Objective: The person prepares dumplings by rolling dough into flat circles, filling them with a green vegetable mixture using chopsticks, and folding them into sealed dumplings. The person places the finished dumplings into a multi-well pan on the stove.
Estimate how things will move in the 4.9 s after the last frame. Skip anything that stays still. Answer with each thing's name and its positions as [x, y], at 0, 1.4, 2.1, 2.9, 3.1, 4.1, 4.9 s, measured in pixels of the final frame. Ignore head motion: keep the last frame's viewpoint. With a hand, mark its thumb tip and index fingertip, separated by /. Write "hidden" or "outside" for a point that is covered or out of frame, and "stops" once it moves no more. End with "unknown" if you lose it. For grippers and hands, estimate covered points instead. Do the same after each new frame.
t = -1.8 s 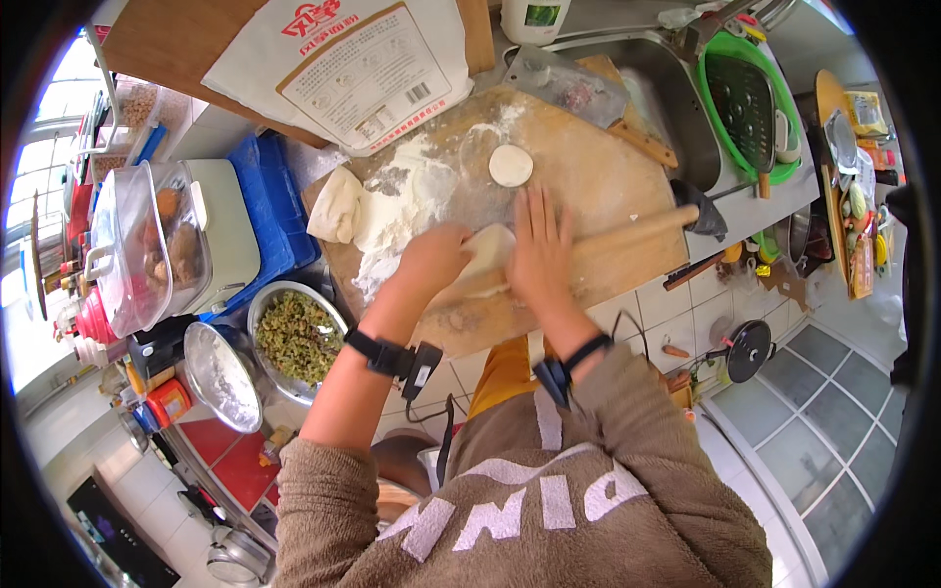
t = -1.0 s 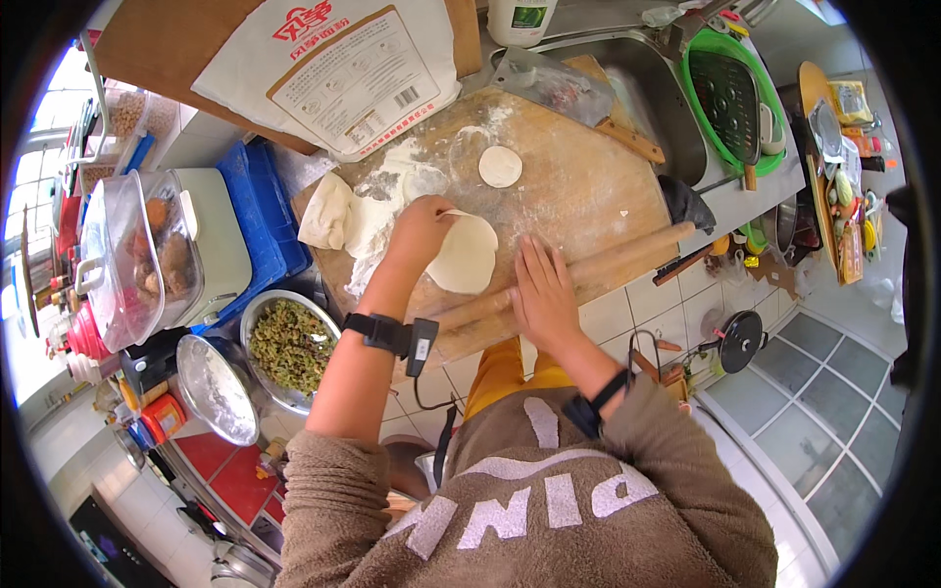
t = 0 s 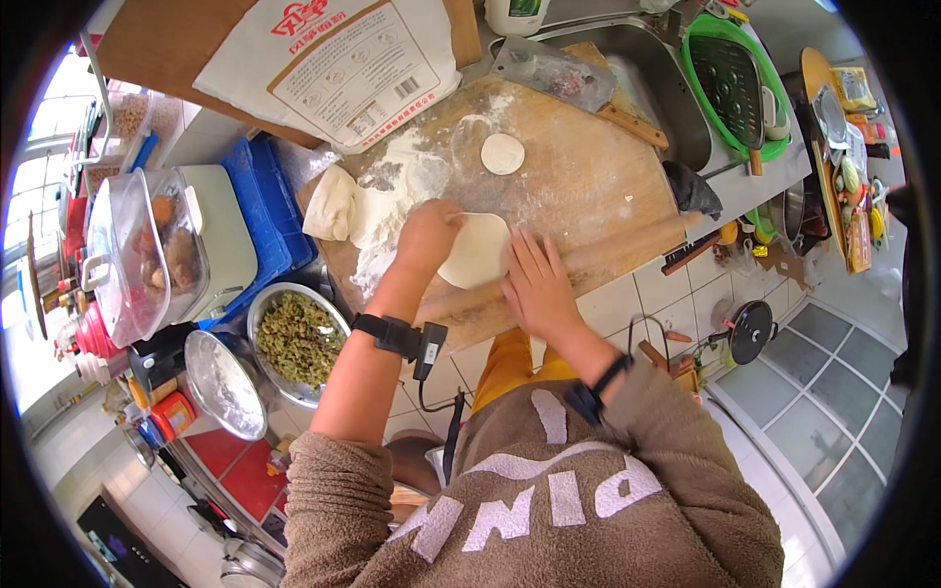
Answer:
long wooden rolling pin: [562, 270] [567, 229] [574, 282] [579, 277] [589, 273] [583, 278] [572, 271]
round dough wrapper: [473, 250] [473, 254] [477, 264] [574, 139] stops
round dough wrapper: [503, 153] [503, 153] [503, 153] [512, 241] [514, 266] [493, 265] [472, 265]
left hand: [459, 224]/[454, 211] [460, 244]/[447, 235] [474, 236]/[466, 233] [500, 262]/[509, 233] [503, 282]/[506, 249] [483, 255]/[478, 245] [459, 251]/[452, 239]
right hand: [504, 280]/[506, 234] [500, 236]/[508, 191] [533, 303]/[528, 261] [567, 297]/[550, 278] [551, 275]/[543, 237] [533, 267]/[528, 222] [506, 254]/[497, 213]

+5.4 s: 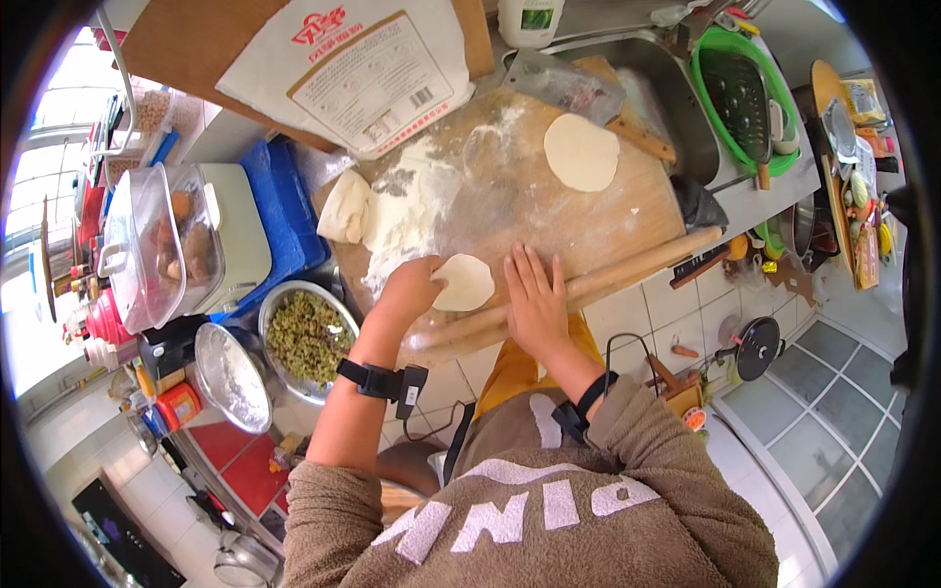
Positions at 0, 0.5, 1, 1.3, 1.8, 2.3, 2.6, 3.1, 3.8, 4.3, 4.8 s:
long wooden rolling pin: [568, 291] [561, 284] [586, 288] [592, 241] [583, 238] [581, 240] [575, 299] [576, 298] [588, 292] [594, 276] [589, 236]
round dough wrapper: [462, 282] [454, 285] [490, 255] [523, 266] [504, 264] [492, 270] [496, 264] [498, 135] [504, 145] [503, 255] [504, 255]
left hand: [447, 280]/[443, 270] [443, 273]/[441, 263] [485, 238]/[480, 233] [515, 253]/[514, 242] [486, 255]/[483, 244] [489, 255]/[484, 243] [500, 247]/[492, 243] [471, 122]/[475, 117] [528, 178]/[527, 138] [478, 246]/[472, 225] [493, 246]/[486, 233]
right hand: [511, 281]/[506, 242] [497, 275]/[491, 239] [581, 272]/[583, 239] [559, 209]/[563, 167] [530, 206]/[525, 167] [522, 223]/[519, 187] [545, 322]/[542, 288] [543, 319]/[538, 288] [542, 321]/[534, 289] [570, 301]/[556, 281] [529, 221]/[524, 180]

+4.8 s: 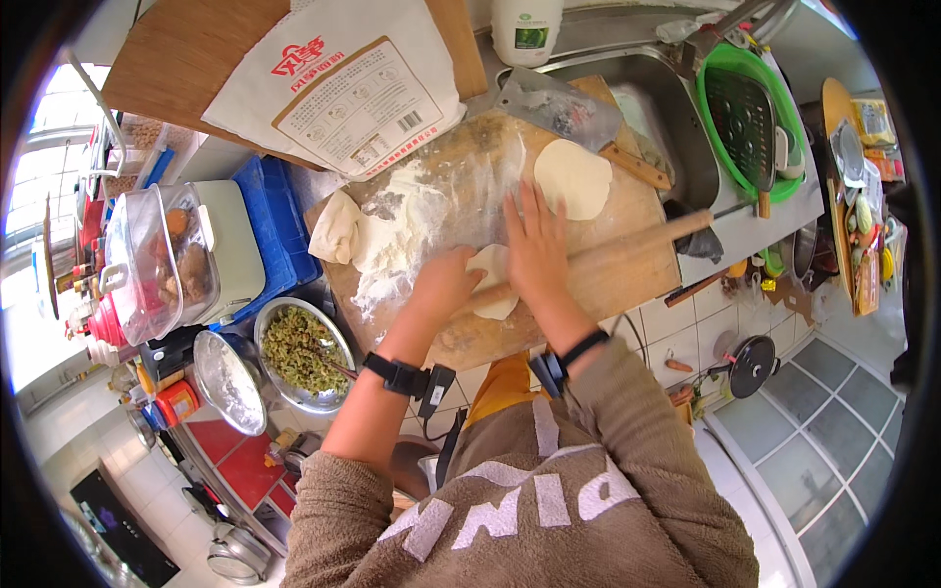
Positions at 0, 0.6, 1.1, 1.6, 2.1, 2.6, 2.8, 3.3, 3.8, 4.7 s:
long wooden rolling pin: [576, 265] [572, 255] [571, 265] [566, 257] [566, 260] [573, 245] [562, 305] [568, 301] [580, 234] [481, 265]
round dough wrapper: [490, 282] [481, 287] [474, 295] [461, 295] [456, 293] [468, 285] [462, 279] [461, 274] [480, 271] [477, 305]
left hand: [480, 271]/[474, 256] [470, 270]/[464, 257] [470, 266]/[466, 256] [460, 266]/[456, 255] [460, 262]/[462, 251] [464, 257]/[458, 246] [451, 248]/[450, 239] [463, 243]/[460, 231] [469, 244]/[461, 234] [445, 299]/[460, 278]
right hand: [517, 246]/[513, 206] [501, 241]/[496, 200] [496, 254]/[490, 214] [485, 242]/[483, 202] [484, 251]/[488, 214] [477, 223]/[487, 182] [502, 305]/[509, 265] [506, 302]/[513, 263] [492, 198]/[500, 159] [513, 281]/[489, 262]

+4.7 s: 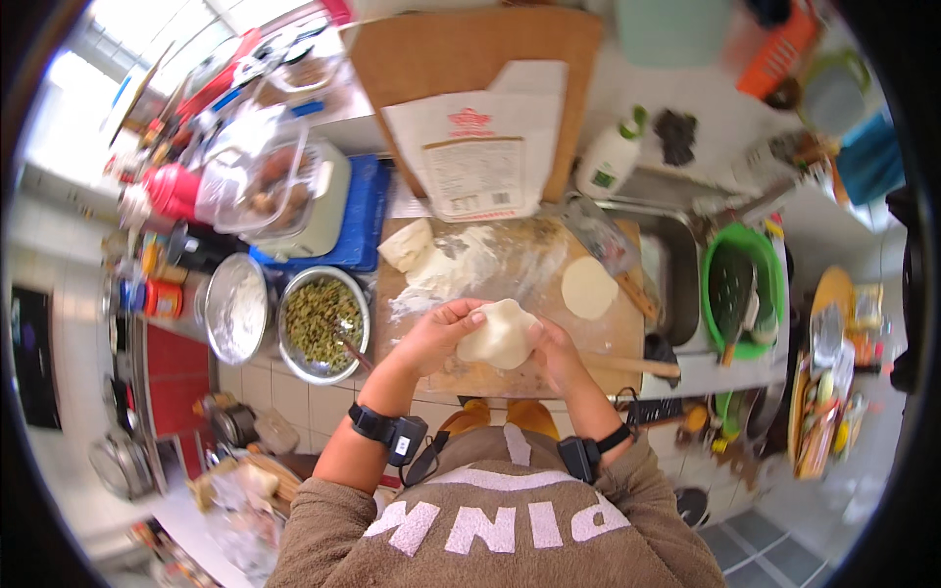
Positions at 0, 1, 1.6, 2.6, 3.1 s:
round dough wrapper: [498, 334] [293, 352] [309, 380] [307, 379] [312, 326]
pair of dark wooden chopsticks: [354, 350] [382, 356] [326, 327] [347, 313] [309, 315]
left hand: [483, 317]/[496, 311] [272, 346]/[298, 332] [289, 368]/[311, 362] [285, 373]/[307, 362] [290, 325]/[310, 309]
right hand: [529, 328]/[516, 312] [415, 369]/[424, 364] [342, 326]/[347, 330] [368, 302]/[366, 306] [338, 308]/[339, 309]

